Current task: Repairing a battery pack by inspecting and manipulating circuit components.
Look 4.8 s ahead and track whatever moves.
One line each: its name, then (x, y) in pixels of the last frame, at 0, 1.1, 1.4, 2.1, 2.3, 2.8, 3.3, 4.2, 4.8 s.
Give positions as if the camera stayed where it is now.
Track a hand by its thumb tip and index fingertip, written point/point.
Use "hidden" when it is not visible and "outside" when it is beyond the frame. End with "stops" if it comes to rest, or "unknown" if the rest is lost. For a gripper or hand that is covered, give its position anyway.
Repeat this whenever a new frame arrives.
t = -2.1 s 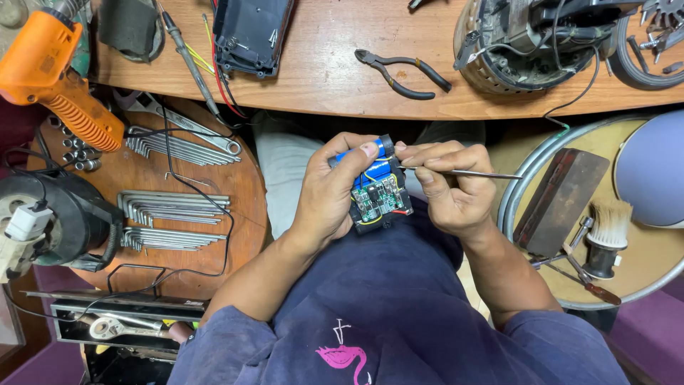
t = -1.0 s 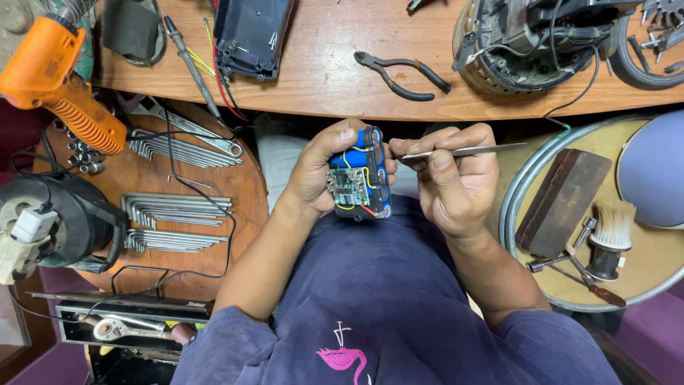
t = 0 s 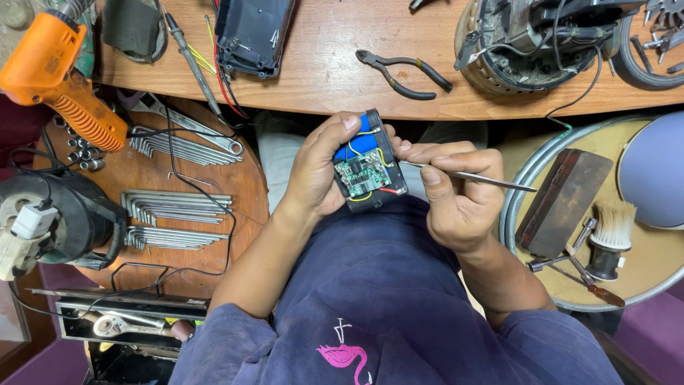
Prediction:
thin metal tweezers: (468, 176) (454, 187) (455, 184) (461, 181) (455, 183) (455, 184) (460, 181) (455, 180) (453, 181)
left hand: (358, 122)/(372, 123) (360, 137)/(366, 130) (361, 137)/(367, 129) (361, 136)/(367, 128) (358, 136)/(364, 129) stops
right hand: (426, 166)/(440, 166) (413, 166)/(423, 169) (416, 165)/(425, 169) (422, 162)/(431, 166) (414, 165)/(425, 168) (414, 165)/(425, 168) (421, 161)/(430, 165) (417, 162)/(427, 164) (414, 164)/(424, 167)

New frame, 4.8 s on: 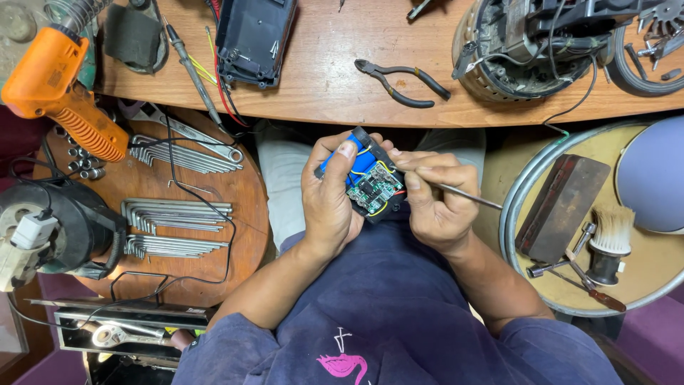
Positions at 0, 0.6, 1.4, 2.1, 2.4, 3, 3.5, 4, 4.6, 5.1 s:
blue battery pack with circuit board: (368, 176) (370, 177) (369, 179) (370, 180) (371, 179) (374, 180) (371, 181) (360, 172) (349, 161) (346, 163)
thin metal tweezers: (448, 188) (453, 183) (456, 183) (454, 184) (454, 182) (461, 178) (455, 182) (461, 162) (458, 165) (450, 172)
left hand: (351, 145)/(355, 137) (353, 145)/(357, 137) (354, 144)/(361, 141) (360, 146)/(366, 141) (362, 144)/(366, 140) (364, 144)/(370, 139) (358, 145)/(365, 142) (362, 131)/(373, 134) (349, 121)/(366, 123) (343, 119)/(355, 124)
right hand: (409, 172)/(419, 174) (413, 169)/(423, 171) (415, 172)/(425, 174) (414, 174)/(425, 175) (416, 172)/(424, 174) (422, 172)/(432, 172) (413, 175)/(424, 176) (441, 165)/(447, 157) (432, 167)/(442, 160) (420, 175)/(428, 170)

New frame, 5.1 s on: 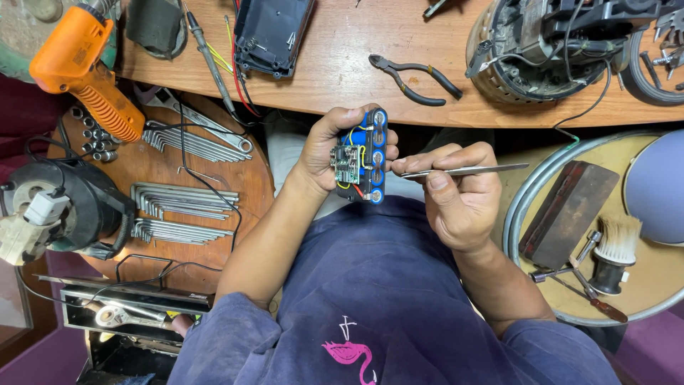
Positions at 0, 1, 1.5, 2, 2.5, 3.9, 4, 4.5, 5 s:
blue battery pack with circuit board: (360, 157) (365, 145) (366, 143) (365, 150) (364, 153) (366, 155) stops
thin metal tweezers: (464, 171) (464, 171) (452, 188) (450, 205) (457, 201) (461, 195) stops
left hand: (360, 113)/(371, 120) (321, 109)/(382, 94) (335, 111)/(389, 110) (326, 120)/(379, 115) (322, 131)/(374, 116) (328, 133)/(367, 122) (328, 135)/(366, 124) (327, 133)/(368, 122) (325, 139)/(363, 124)
right hand: (434, 172)/(442, 167) (440, 165)/(449, 161) (415, 179)/(427, 172) (410, 185)/(418, 185) (419, 182)/(425, 183) (418, 182)/(423, 183) (417, 185)/(423, 184) (421, 178)/(427, 179) (421, 180)/(429, 182)

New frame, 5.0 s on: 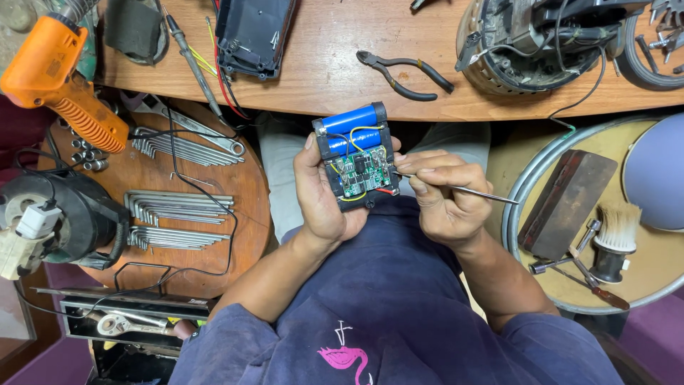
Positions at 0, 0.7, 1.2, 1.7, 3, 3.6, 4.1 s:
blue battery pack with circuit board: (357, 156) (357, 154) (360, 153) (360, 156) (365, 142) (355, 137) (349, 134)
thin metal tweezers: (456, 188) (457, 189) (460, 185) (458, 187) (468, 161) (461, 176) (462, 182)
left hand: (315, 138)/(354, 120) (315, 134)/(354, 119) (320, 134)/(357, 118) (321, 136)/(356, 121) (338, 110)/(396, 120) (332, 112)/(382, 119) (316, 108)/(377, 113)
right hand: (415, 176)/(423, 178) (412, 179)/(419, 178) (417, 175)/(426, 174) (416, 176)/(423, 175) (442, 162)/(448, 155) (429, 174)/(437, 171) (427, 177)/(435, 174)

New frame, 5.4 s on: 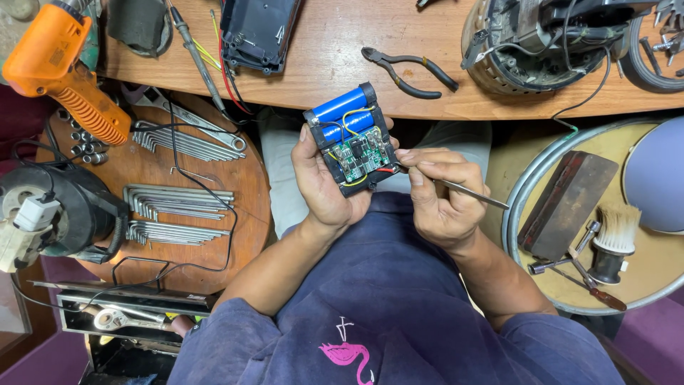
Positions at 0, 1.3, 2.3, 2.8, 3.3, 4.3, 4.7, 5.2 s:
blue battery pack with circuit board: (353, 139) (350, 144) (350, 145) (347, 147) (349, 146) (357, 153) stops
thin metal tweezers: (453, 186) (455, 187) (455, 188) (450, 196) (457, 186) (466, 202) (462, 196) (463, 197)
left hand: (312, 130)/(342, 110) (308, 150)/(336, 126) (308, 152)/(336, 128) (303, 154)/(331, 130) (308, 152)/(337, 125) (312, 146)/(374, 124) (313, 140)/(376, 124) (318, 137)/(349, 117)
right hand: (413, 168)/(419, 169) (415, 168)/(421, 169) (414, 167)/(421, 168) (407, 174)/(414, 175) (418, 168)/(425, 169) (417, 184)/(426, 187) stops

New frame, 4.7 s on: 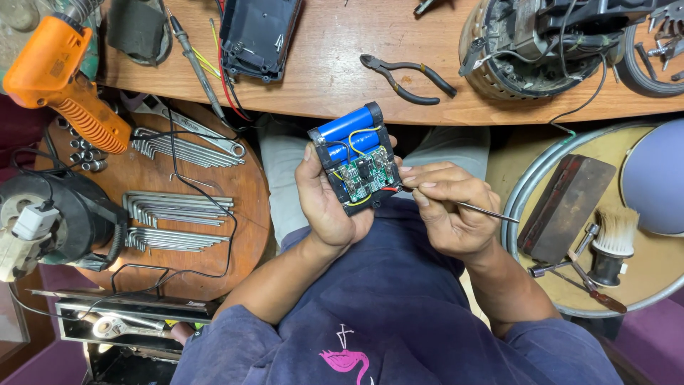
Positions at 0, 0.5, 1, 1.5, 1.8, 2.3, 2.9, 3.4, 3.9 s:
left hand: (311, 146)/(373, 130) (315, 144)/(347, 124) (317, 142)/(347, 120) (318, 141)/(347, 126) (317, 141)/(348, 125) stops

